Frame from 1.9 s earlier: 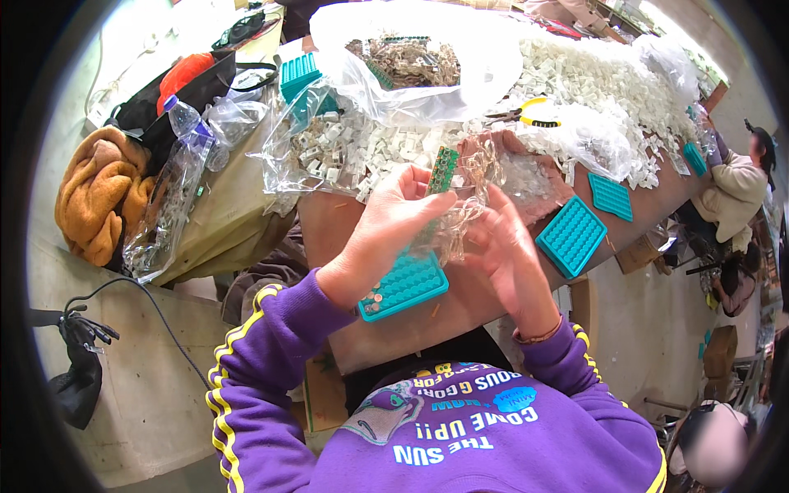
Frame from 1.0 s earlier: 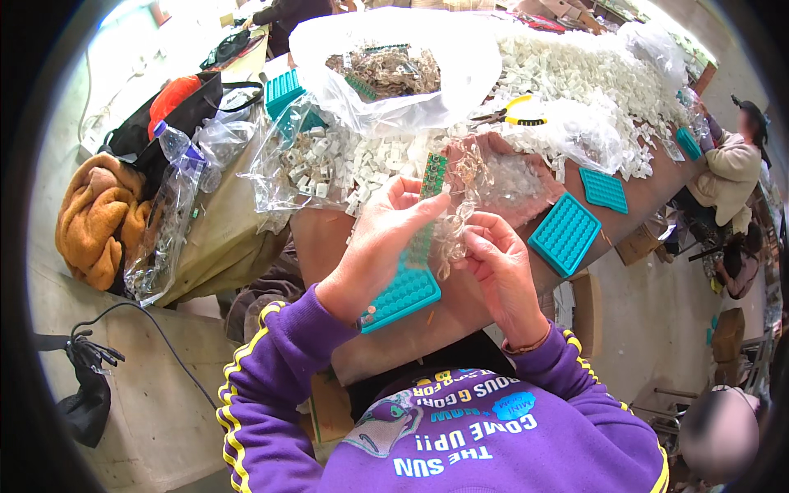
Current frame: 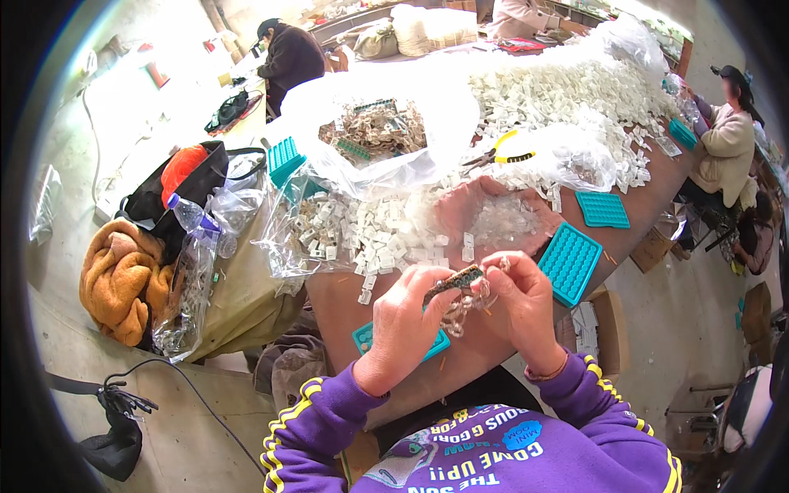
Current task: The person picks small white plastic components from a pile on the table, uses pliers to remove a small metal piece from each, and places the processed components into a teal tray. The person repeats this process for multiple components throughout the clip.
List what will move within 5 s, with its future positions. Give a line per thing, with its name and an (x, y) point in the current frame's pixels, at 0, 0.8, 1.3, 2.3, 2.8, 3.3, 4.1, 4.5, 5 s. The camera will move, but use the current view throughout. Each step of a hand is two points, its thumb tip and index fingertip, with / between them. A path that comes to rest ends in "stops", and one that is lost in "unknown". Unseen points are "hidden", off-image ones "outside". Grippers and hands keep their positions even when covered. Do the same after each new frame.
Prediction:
green circuit board strip with wires: (454, 282) (402, 312) (392, 327) (511, 378) (405, 318) (393, 283) (378, 267) (377, 260) (376, 255)
yellow-handled pliers: (496, 153) (493, 155) (514, 106) (517, 333) (555, 348) (558, 403) (467, 243) (464, 232) (459, 230)
left hand: (452, 291)/(446, 278) (400, 318)/(399, 310) (398, 334)/(400, 328) (503, 391)/(501, 375) (400, 338)/(403, 325) (385, 299)/(383, 282) (385, 273)/(374, 262) (386, 267)/(370, 259) (385, 260)/(369, 256)
right hand: (491, 273)/(483, 257) (517, 157)/(516, 157) (537, 108)/(537, 104) (545, 358)/(485, 316) (553, 337)/(549, 351) (555, 404)/(546, 392) (481, 255)/(465, 233) (479, 244)/(461, 221) (474, 239)/(458, 219)

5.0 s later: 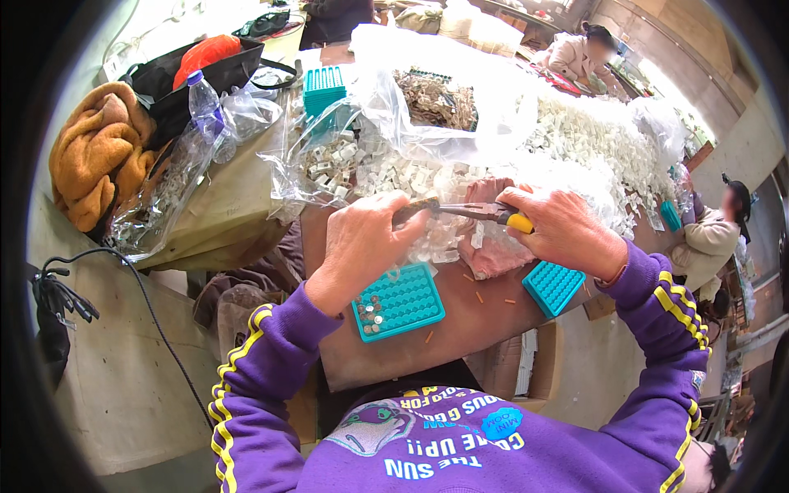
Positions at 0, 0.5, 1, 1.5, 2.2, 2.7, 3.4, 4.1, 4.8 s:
green circuit board strip with wires: (415, 208) (408, 193) (418, 193) (416, 186) (420, 189) (414, 181) stops
yellow-handled pliers: (501, 214) (502, 182) (498, 196) (500, 174) (493, 199) (499, 187) (505, 171) (496, 179) (500, 188)
left hand: (422, 216)/(401, 207) (414, 200)/(398, 195) (423, 200)/(408, 195) (418, 194)/(404, 188) (421, 200)/(411, 189) (419, 190)/(418, 177) stops
right hand: (514, 226)/(506, 205) (525, 195)/(514, 176) (514, 208)/(503, 188) (516, 187)/(509, 171) (510, 202)/(502, 186) (517, 198)/(505, 180) (522, 184)/(514, 167) (513, 191)/(510, 174) (516, 197)/(503, 178)

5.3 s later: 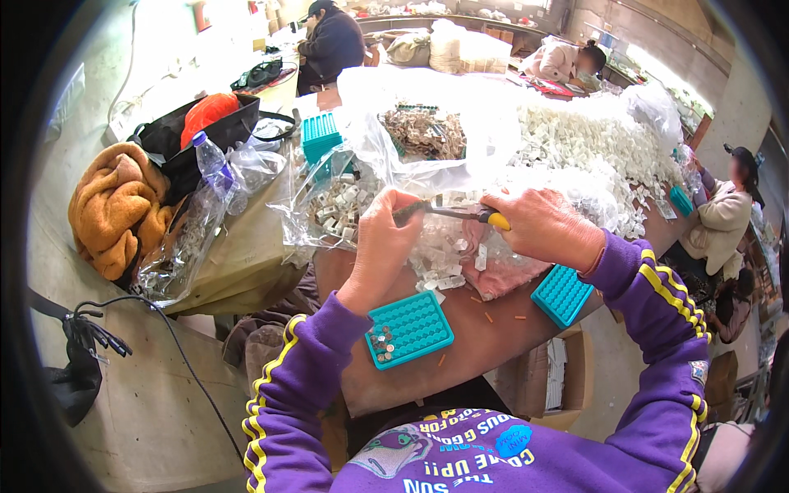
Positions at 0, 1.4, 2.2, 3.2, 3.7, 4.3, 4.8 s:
green circuit board strip with wires: (411, 211) (405, 203) (401, 200) (415, 185) (413, 194) (427, 205) (429, 190)
left hand: (417, 212)/(410, 203) (410, 208)/(412, 194) (409, 208)/(407, 190) (423, 225)/(427, 219) (414, 207)/(423, 211) (422, 219)/(423, 224) (434, 230)/(440, 233)
right hand: (504, 224)/(491, 206) (493, 219)/(481, 198) (494, 216)/(484, 198) (479, 236)/(472, 218) (484, 240)/(474, 215) (501, 249)/(483, 218) (494, 248)/(484, 221)

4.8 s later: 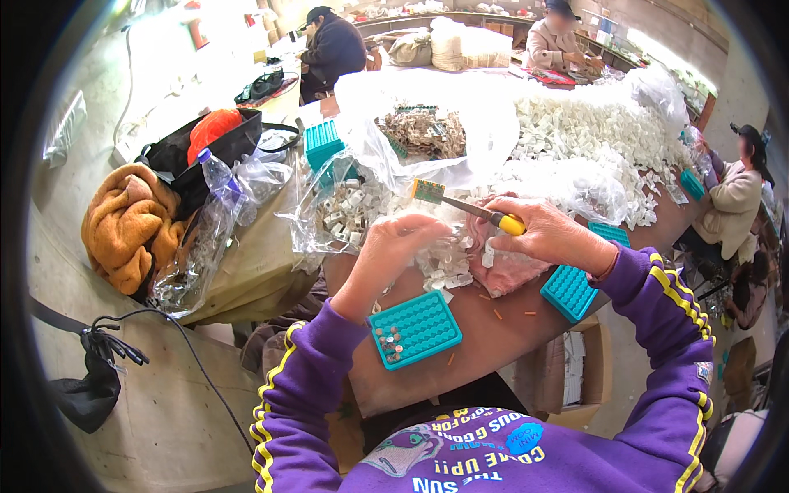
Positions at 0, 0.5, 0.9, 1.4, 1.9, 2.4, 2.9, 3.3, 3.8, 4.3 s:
green circuit board strip with wires: (428, 191) (425, 201) (425, 214) (421, 212) (385, 196) (422, 205) (417, 211) (387, 228) (386, 267) (385, 298)
yellow-handled pliers: (496, 218) (495, 223) (491, 228) (492, 227) (487, 207) (490, 215) (475, 220) (468, 237) (473, 230) (452, 267)
left hand: (435, 230)/(441, 233) (413, 209)/(422, 193) (411, 202)/(422, 200) (403, 201)/(418, 200) (373, 190)/(383, 185) (408, 196)/(421, 193) (401, 199)/(413, 195) (368, 187)/(379, 185) (338, 238)/(342, 228) (381, 300)/(385, 289)
right hand: (496, 245)/(485, 218) (495, 243)/(484, 219) (498, 251)/(482, 223) (499, 247)/(482, 219) (499, 219)/(487, 201) (495, 226)/(483, 205) (494, 242)/(485, 220) (485, 260)/(475, 231) (482, 249)/(480, 228) (447, 279)/(423, 265)

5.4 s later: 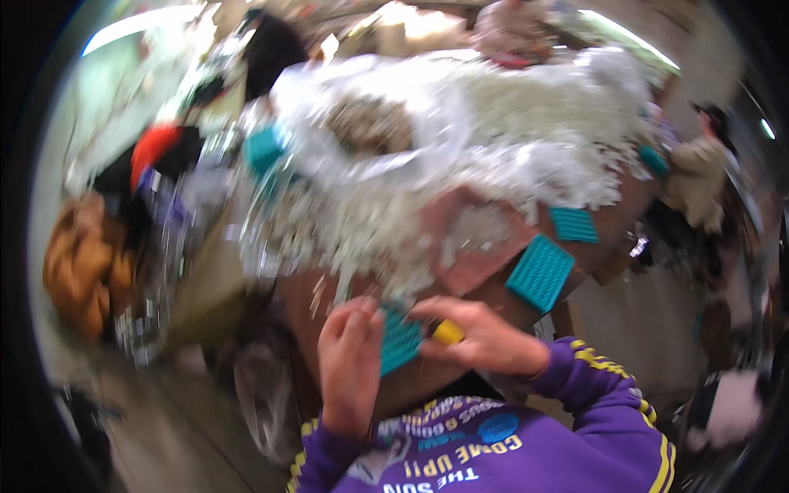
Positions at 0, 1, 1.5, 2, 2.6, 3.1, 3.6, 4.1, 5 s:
yellow-handled pliers: (434, 327) (442, 329) (441, 333) (543, 356) (559, 381) (552, 380) (560, 371) (560, 329) (469, 239)
green circuit board strip with wires: (342, 146) (342, 146) (342, 146) (342, 146) (342, 146) (341, 138) (340, 130) (368, 123) (402, 262)
left hand: (350, 319)/(358, 307) (375, 309)/(377, 302) (374, 309)/(379, 305) (302, 285)/(300, 278) (379, 264)/(376, 254) (342, 134)/(347, 133) (324, 138)/(337, 122) (354, 133)/(362, 118) (398, 272)/(401, 249)
right hand: (423, 349)/(412, 315) (432, 357)/(427, 325) (428, 365)/(420, 336) (539, 383)/(528, 364) (560, 399)/(560, 382) (553, 397)/(552, 381) (559, 391)/(559, 371) (549, 351)/(545, 330) (444, 262)/(440, 235)

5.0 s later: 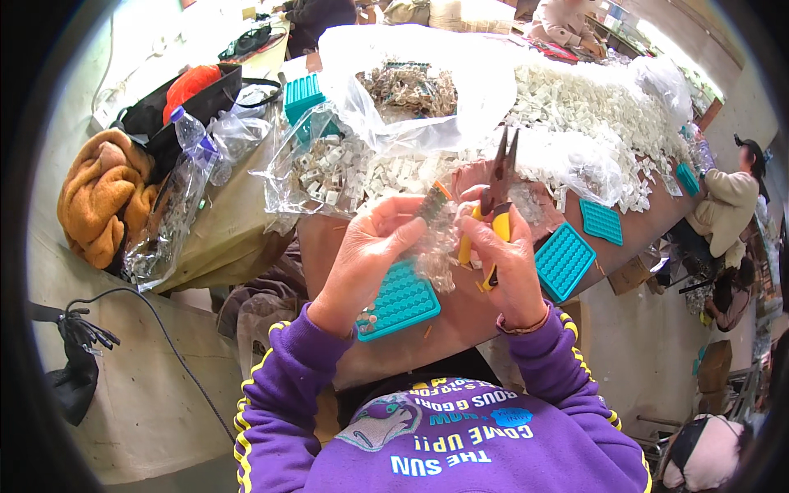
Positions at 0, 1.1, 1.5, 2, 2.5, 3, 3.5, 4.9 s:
yellow-handled pliers: (497, 203) (499, 222) (509, 233) (505, 230) (490, 257) (506, 268) (519, 237) (574, 281)
green circuit board strip with wires: (427, 214) (440, 219) (433, 213) (434, 222) (430, 220) (433, 204) (431, 209) (410, 206)
left hand: (421, 224)/(428, 203) (440, 229)/(437, 211) (434, 225)/(428, 207) (439, 233)/(427, 214) (433, 217)/(431, 209) (435, 212)/(429, 186) (420, 225)/(438, 201) (415, 211)/(423, 185)
right hand: (469, 221)/(469, 195) (467, 236)/(472, 213) (482, 241)/(484, 223) (473, 243)/(480, 222) (486, 248)/(475, 236) (506, 254)/(492, 241) (507, 251)/(510, 221) (567, 299)/(558, 270)

